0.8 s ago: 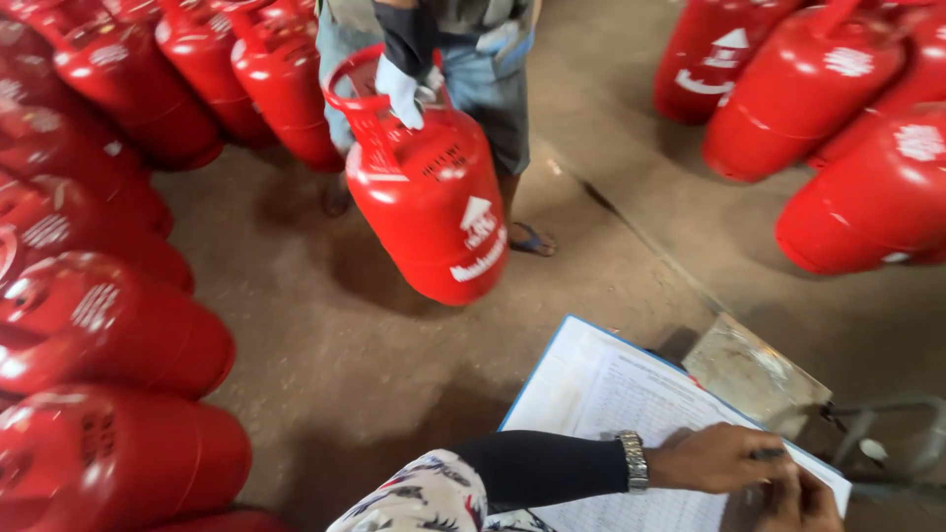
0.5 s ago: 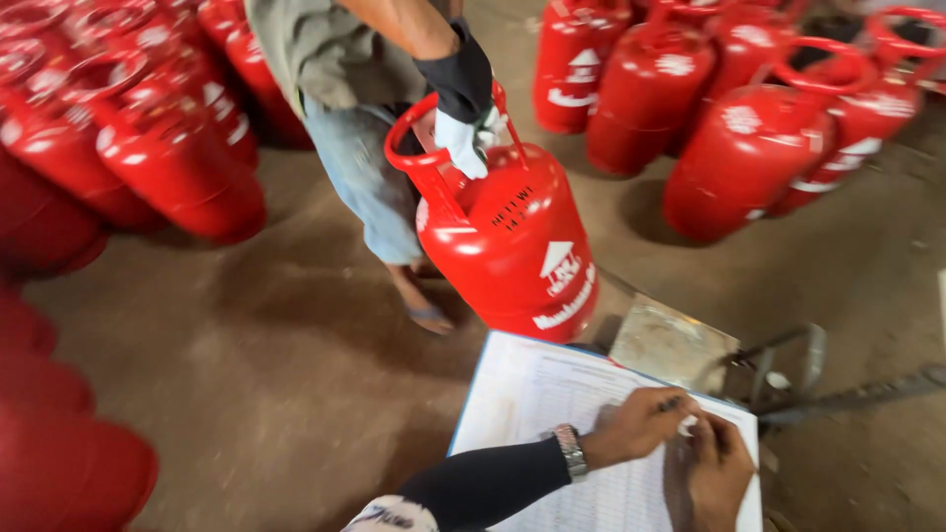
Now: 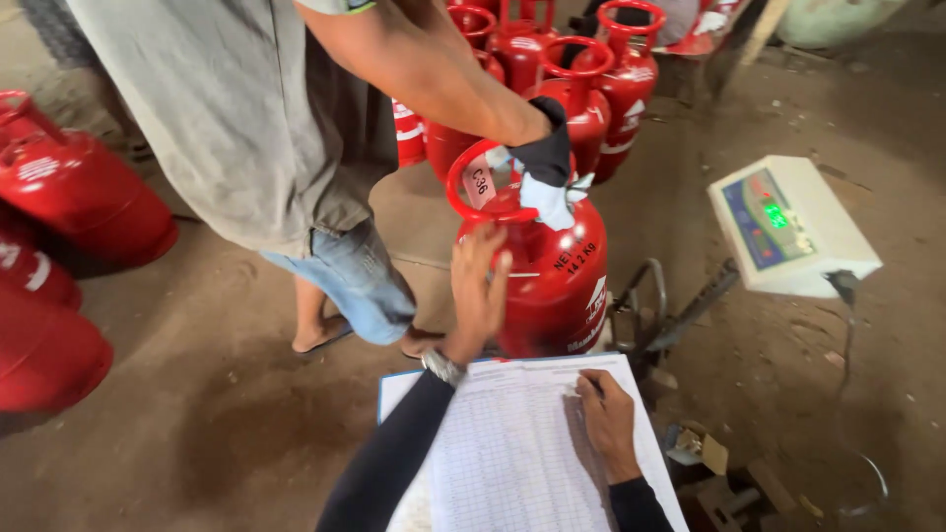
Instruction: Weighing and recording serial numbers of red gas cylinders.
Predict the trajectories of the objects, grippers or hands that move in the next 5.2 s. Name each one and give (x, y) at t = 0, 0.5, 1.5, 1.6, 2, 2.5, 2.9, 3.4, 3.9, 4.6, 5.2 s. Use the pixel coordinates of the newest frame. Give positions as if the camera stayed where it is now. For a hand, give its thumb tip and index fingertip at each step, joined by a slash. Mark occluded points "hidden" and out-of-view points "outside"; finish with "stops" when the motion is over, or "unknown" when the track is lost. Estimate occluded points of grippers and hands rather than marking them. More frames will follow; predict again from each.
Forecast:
black pen: (593, 384) (588, 386) (546, 378) (535, 384) (533, 441) (522, 459) (520, 456) (494, 425) (599, 482) (620, 422) (623, 424)
small white chalk piece: hidden hidden (562, 388) (562, 390) (594, 331) (635, 254) (619, 243) (570, 317) (538, 451) (521, 389) (521, 392)
left hand: (507, 255)/(502, 233) (578, 208)/(574, 191) (567, 376)/(569, 376) (554, 384)/(554, 383) (535, 441)/(530, 434) (534, 452)/(527, 447) (529, 445)/(526, 438) (510, 402)/(534, 413) (534, 404)/(571, 426) (549, 386)/(549, 388) (550, 389)/(549, 388)
right hand: (582, 380)/(581, 375) (576, 380)/(576, 374) (573, 386)/(571, 380) (575, 388)/(573, 381) (592, 379)/(591, 365) (639, 254)/(640, 250) (620, 257)/(621, 255) (569, 321)/(571, 315) (581, 457)/(578, 455) (605, 408)/(606, 414) (608, 411)/(608, 418)

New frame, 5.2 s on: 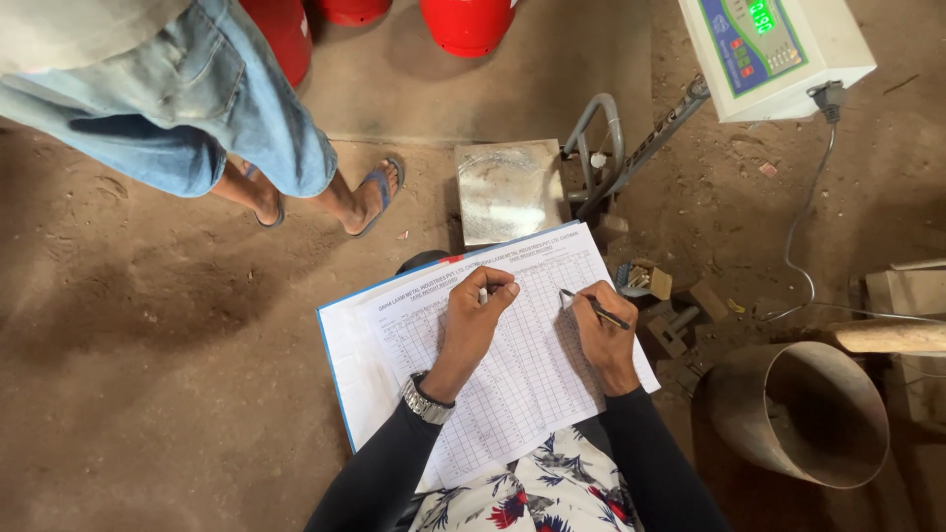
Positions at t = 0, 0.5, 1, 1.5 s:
left hand: (516, 286)/(515, 284) (508, 283)/(510, 285) (505, 306)/(490, 266) (490, 342)/(480, 287)

